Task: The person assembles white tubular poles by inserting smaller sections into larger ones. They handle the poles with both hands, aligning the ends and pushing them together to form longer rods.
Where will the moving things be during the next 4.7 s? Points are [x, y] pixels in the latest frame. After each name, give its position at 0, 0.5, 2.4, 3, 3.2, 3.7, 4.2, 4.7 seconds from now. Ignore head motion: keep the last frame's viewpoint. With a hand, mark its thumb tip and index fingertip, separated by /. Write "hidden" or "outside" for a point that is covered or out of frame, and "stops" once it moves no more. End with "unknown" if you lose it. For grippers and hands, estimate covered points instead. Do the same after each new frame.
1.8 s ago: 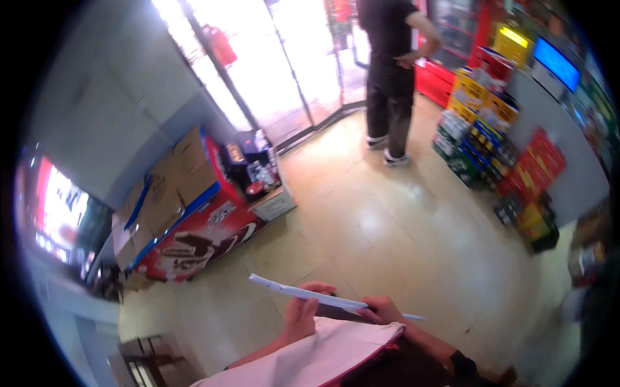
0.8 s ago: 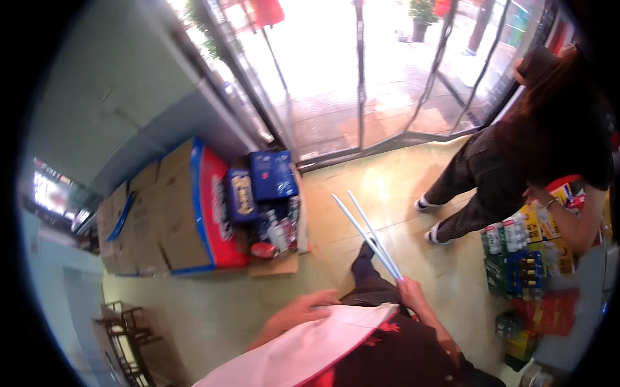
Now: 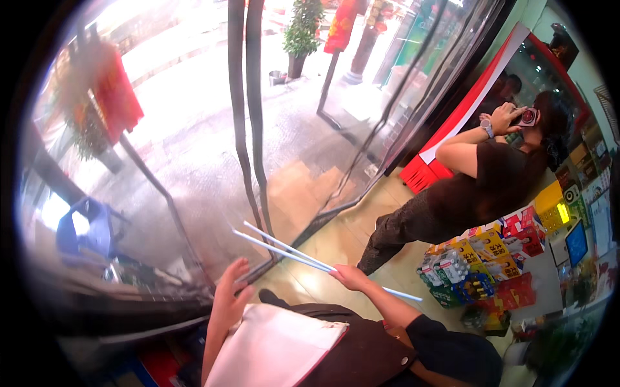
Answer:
long white telescopic pole: [325, 266] [285, 187] [209, 54] [167, 82] [156, 77] [167, 69] [167, 73] [157, 76]
short white tubular pole: [286, 253] hidden [204, 56] [162, 75] [155, 79] [153, 79] [147, 92] [154, 94]
clear plastic strip door curtain: [250, 135] [239, 169] hidden [161, 36] stops
left hand: [252, 292]/[242, 262] [119, 131]/[114, 135] [197, 41]/[199, 48] [150, 71]/[152, 72] [150, 75]/[149, 78] [146, 80]/[145, 83] [146, 89]/[145, 92] [150, 95]/[146, 97]
right hand: [331, 273]/[337, 275] [303, 215]/[311, 223] [225, 56]/[226, 58] [190, 67]/[191, 70] [180, 67]/[179, 71] [176, 65]/[176, 68] [175, 63]/[175, 65] [171, 63]/[171, 65]

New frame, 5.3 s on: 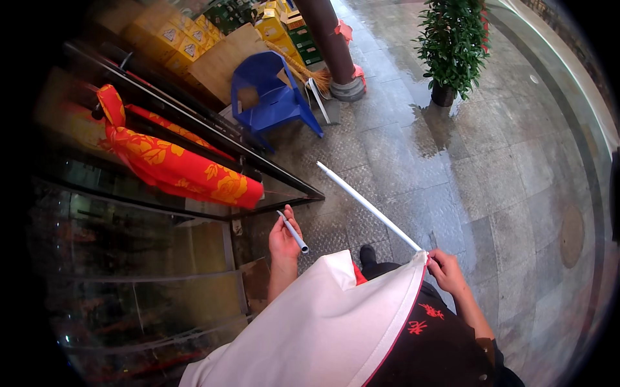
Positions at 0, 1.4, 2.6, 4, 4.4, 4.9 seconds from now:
long white telescopic pole: [380, 216] [384, 219] [396, 246] [388, 236] [396, 238] [375, 234]
short white tubular pole: [293, 231] [282, 204] [335, 244] [322, 223] [308, 217] [301, 208]
left hand: [280, 216]/[285, 207] [287, 220]/[289, 213] [370, 245]/[374, 232] [349, 224]/[353, 216] [335, 209]/[333, 211] [319, 197]/[321, 199]
right hand: [427, 262]/[427, 260] [428, 263]/[430, 262] [413, 256]/[413, 251] [417, 255]/[418, 249] [424, 253]/[430, 252] [426, 263]/[424, 260]

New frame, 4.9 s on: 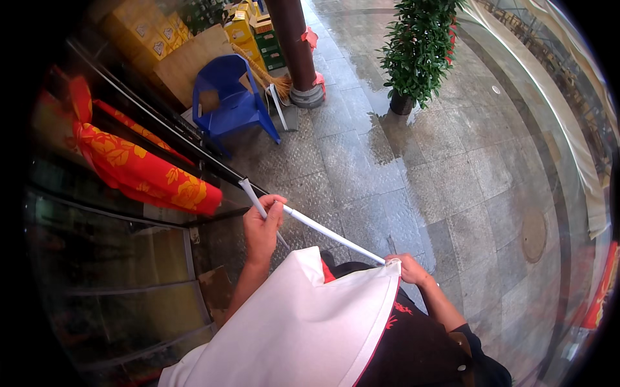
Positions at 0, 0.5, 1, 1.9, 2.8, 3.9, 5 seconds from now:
long white telescopic pole: [337, 238] [350, 246] [325, 235] [337, 236] [346, 221] [339, 211] [340, 211]
short white tubular pole: [263, 213] [265, 210] [257, 202] [266, 196] [276, 184] [282, 184] [299, 200]
left hand: [281, 202]/[284, 204] [270, 199]/[284, 202] [242, 178]/[256, 184] [259, 184]/[266, 176] [263, 153]/[264, 155] [274, 163]/[284, 154] [274, 176]/[292, 155]
right hand: [388, 265]/[385, 262] [390, 269]/[389, 270] [393, 274]/[394, 279] [414, 282]/[408, 287] [422, 285]/[421, 286] [439, 290]/[436, 296] [432, 285]/[436, 290]

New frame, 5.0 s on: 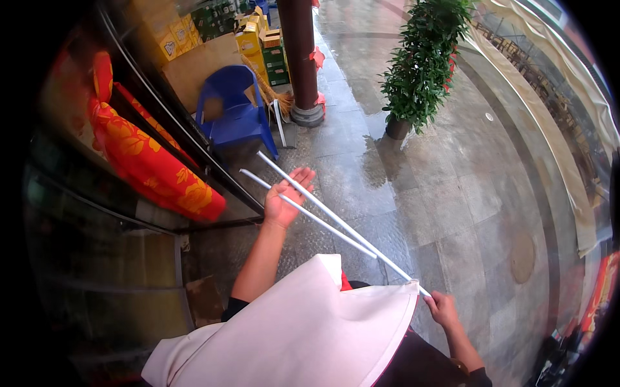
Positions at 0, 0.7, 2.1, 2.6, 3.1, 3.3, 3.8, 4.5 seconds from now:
long white telescopic pole: [344, 224] [374, 196] [288, 289] [267, 342] [178, 292] [151, 304] [151, 311] [172, 353]
short white tubular pole: [305, 212] [290, 209] [258, 291] [231, 349] [169, 347] [171, 323] [170, 336] [180, 370]
left hand: [284, 187]/[301, 169] [296, 193]/[302, 185] [266, 297]/[268, 294] [235, 356]/[236, 354] [153, 332]/[151, 320] [154, 316]/[152, 298] [156, 336]/[148, 318] [161, 374]/[156, 366]
right hand: [427, 298]/[431, 303] [426, 290]/[427, 298] [381, 271]/[384, 268] [350, 304]/[351, 298] [259, 303]/[269, 305] [222, 316]/[233, 324] [215, 289]/[223, 288] [230, 289]/[239, 289]

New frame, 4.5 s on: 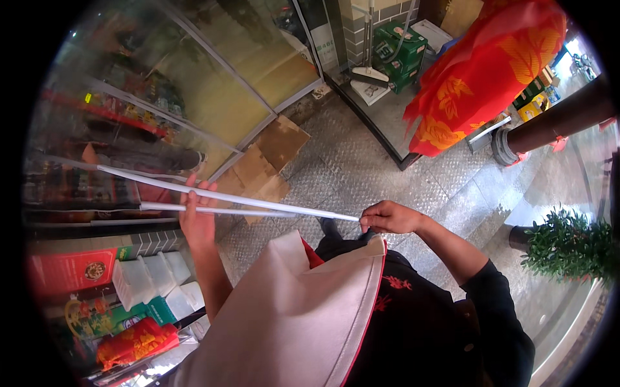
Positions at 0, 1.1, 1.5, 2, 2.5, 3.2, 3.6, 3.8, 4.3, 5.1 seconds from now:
long white telescopic pole: [232, 198] [222, 205] [223, 202] [211, 205] [183, 192] [184, 196] [193, 195] [179, 185] [164, 194] [181, 188]
short white tubular pole: [215, 210] [197, 215] [201, 208] [211, 211] [199, 208] [204, 207] [217, 212] [216, 203] [196, 209] [215, 203]
left hand: [189, 196]/[192, 179] [177, 195]/[183, 189] [188, 195]/[198, 183] [205, 205]/[206, 182] [189, 186]/[198, 187] [183, 186]/[194, 183] [223, 204]/[224, 181] [220, 193]/[224, 186] [187, 192]/[188, 184] [222, 193]/[224, 161]
right hand: [363, 221]/[367, 227] [350, 215]/[352, 215] [345, 212]/[351, 208] [341, 222]/[343, 223] [322, 219]/[319, 214] [292, 210]/[297, 207] [287, 216]/[290, 231] [278, 215]/[281, 216] [266, 218]/[270, 220] [282, 208]/[285, 226]

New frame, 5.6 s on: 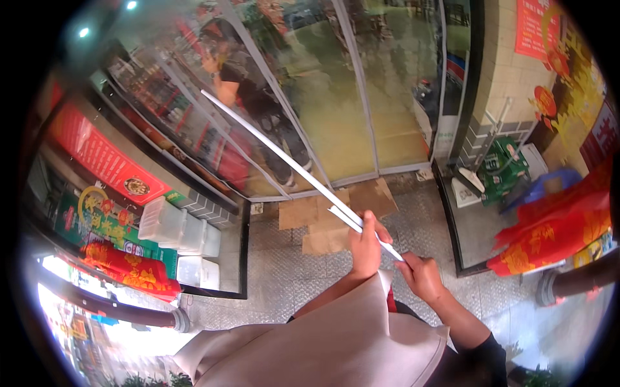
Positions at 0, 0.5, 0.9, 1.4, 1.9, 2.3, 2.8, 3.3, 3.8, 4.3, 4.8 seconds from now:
long white telescopic pole: [305, 174] [321, 207] [363, 217] [326, 220] [332, 232] [331, 235] [294, 218] [360, 224] [412, 218] [399, 230] [445, 286]
short white tubular pole: [353, 224] [296, 204] [365, 223] [269, 204] [246, 215] [216, 211] [262, 211] [361, 231] [361, 248] [368, 266] [367, 261]
left hand: [365, 212]/[375, 220] [286, 175]/[294, 173] [370, 219]/[371, 222] [242, 175]/[248, 179] [206, 183]/[212, 190] [200, 191]/[207, 196] [239, 191]/[249, 193] [347, 211]/[360, 219] [357, 253]/[352, 252] [379, 273]/[383, 258] [373, 269]/[365, 261]
right hand: [397, 265]/[405, 267] [423, 279]/[427, 274] [383, 248]/[386, 231] [423, 276]/[432, 259] [448, 255]/[442, 251] [440, 254]/[433, 257] [423, 257]/[421, 260] [367, 257]/[368, 252] [391, 249]/[390, 234] [388, 264]/[385, 254] [493, 289]/[484, 284]

